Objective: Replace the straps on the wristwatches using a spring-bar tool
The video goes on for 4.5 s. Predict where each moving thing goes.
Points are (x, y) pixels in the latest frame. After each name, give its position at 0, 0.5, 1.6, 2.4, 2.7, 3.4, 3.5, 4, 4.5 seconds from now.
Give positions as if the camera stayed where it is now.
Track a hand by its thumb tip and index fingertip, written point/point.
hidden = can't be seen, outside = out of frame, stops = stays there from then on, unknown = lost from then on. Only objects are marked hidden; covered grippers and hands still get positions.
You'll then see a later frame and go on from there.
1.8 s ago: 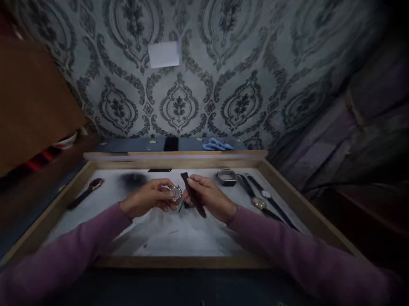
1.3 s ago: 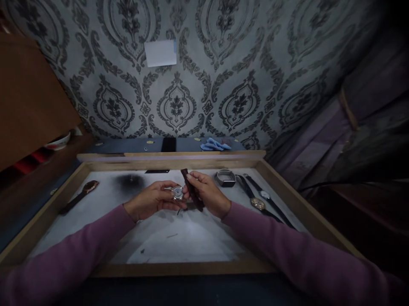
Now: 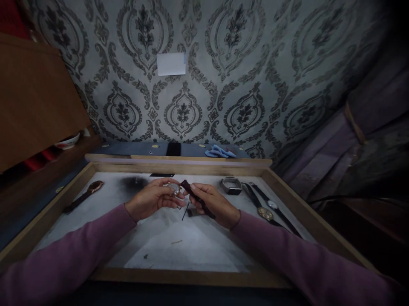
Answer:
left hand: (179, 190)/(179, 185) (181, 191)/(177, 188) (183, 191)/(178, 195) (179, 196)/(179, 196) (182, 193)/(178, 194) (174, 186)/(176, 186) (176, 186)/(174, 186) (176, 192)/(177, 184) (180, 191)/(177, 187)

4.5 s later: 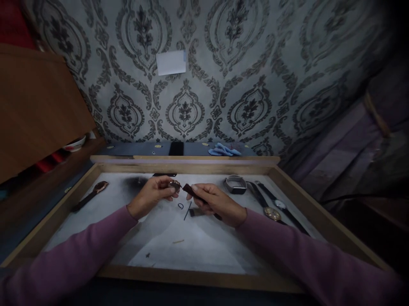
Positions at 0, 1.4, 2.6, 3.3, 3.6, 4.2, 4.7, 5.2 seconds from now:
left hand: (180, 191)/(178, 187) (184, 192)/(176, 192) (181, 190)/(176, 198) (182, 189)/(177, 195) stops

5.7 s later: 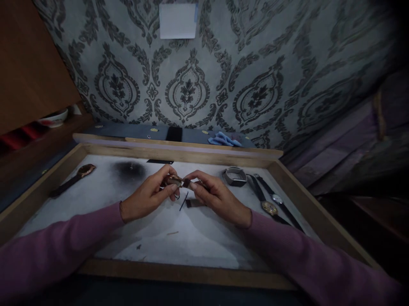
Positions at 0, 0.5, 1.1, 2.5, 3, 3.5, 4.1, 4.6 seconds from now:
round metal watch case: (174, 181) (175, 181) (174, 181) (173, 183) (173, 182) (173, 184) (168, 169) (171, 171)
brown leather strap piece with tan underside: (195, 186) (196, 185) (195, 186) (194, 188) (194, 185) (193, 186) (198, 172) (202, 174)
left hand: (179, 185)/(176, 185) (178, 185)/(176, 184) (178, 185)/(176, 184) (182, 188)/(179, 188) (183, 188)/(180, 187) (179, 175)/(174, 189) (181, 172)/(174, 171) (184, 173)/(177, 176)
right hand: (189, 184)/(185, 186) (190, 184)/(185, 185) (190, 185)/(184, 184) (187, 188)/(183, 189) (188, 184)/(186, 188) (187, 184)/(186, 187) (192, 169)/(188, 172) (195, 172)/(191, 171)

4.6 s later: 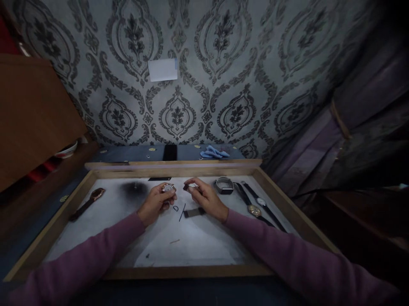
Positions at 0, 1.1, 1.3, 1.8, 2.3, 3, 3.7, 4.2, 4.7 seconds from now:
brown leather strap piece with tan underside: (193, 189) (190, 188) (190, 189) (189, 191) (188, 193) (187, 195) (188, 200) stops
left hand: (179, 190)/(174, 192) (177, 192)/(172, 192) (179, 192)/(174, 193) (174, 196)/(171, 194) (182, 194)/(180, 198) (182, 192)/(181, 197) (181, 193)/(176, 198) stops
right hand: (187, 188)/(185, 187) (184, 186)/(184, 184) (184, 186)/(184, 185) (185, 188)/(182, 187) (184, 189)/(180, 188) (183, 192)/(179, 191) (183, 190)/(183, 191) (183, 193)/(184, 190) (183, 190)/(183, 197)

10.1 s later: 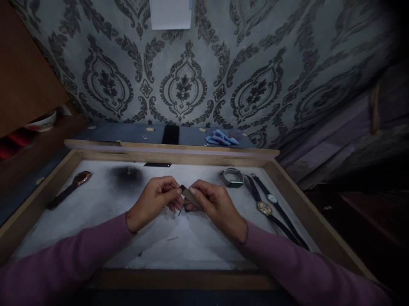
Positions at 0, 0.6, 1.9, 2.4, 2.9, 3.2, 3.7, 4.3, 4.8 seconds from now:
left hand: (188, 191)/(180, 196) (188, 192)/(180, 196) (187, 193)/(183, 198) (188, 191)/(189, 197) (190, 193)/(194, 200) (189, 191)/(189, 200) (188, 191)/(183, 194) (164, 183)/(162, 184) (170, 196)/(163, 191)
right hand: (188, 189)/(189, 200) (188, 190)/(186, 203) (189, 192)/(189, 206) (200, 193)/(193, 202) (202, 194)/(191, 195) (199, 193)/(193, 201) (188, 188)/(189, 202) stops

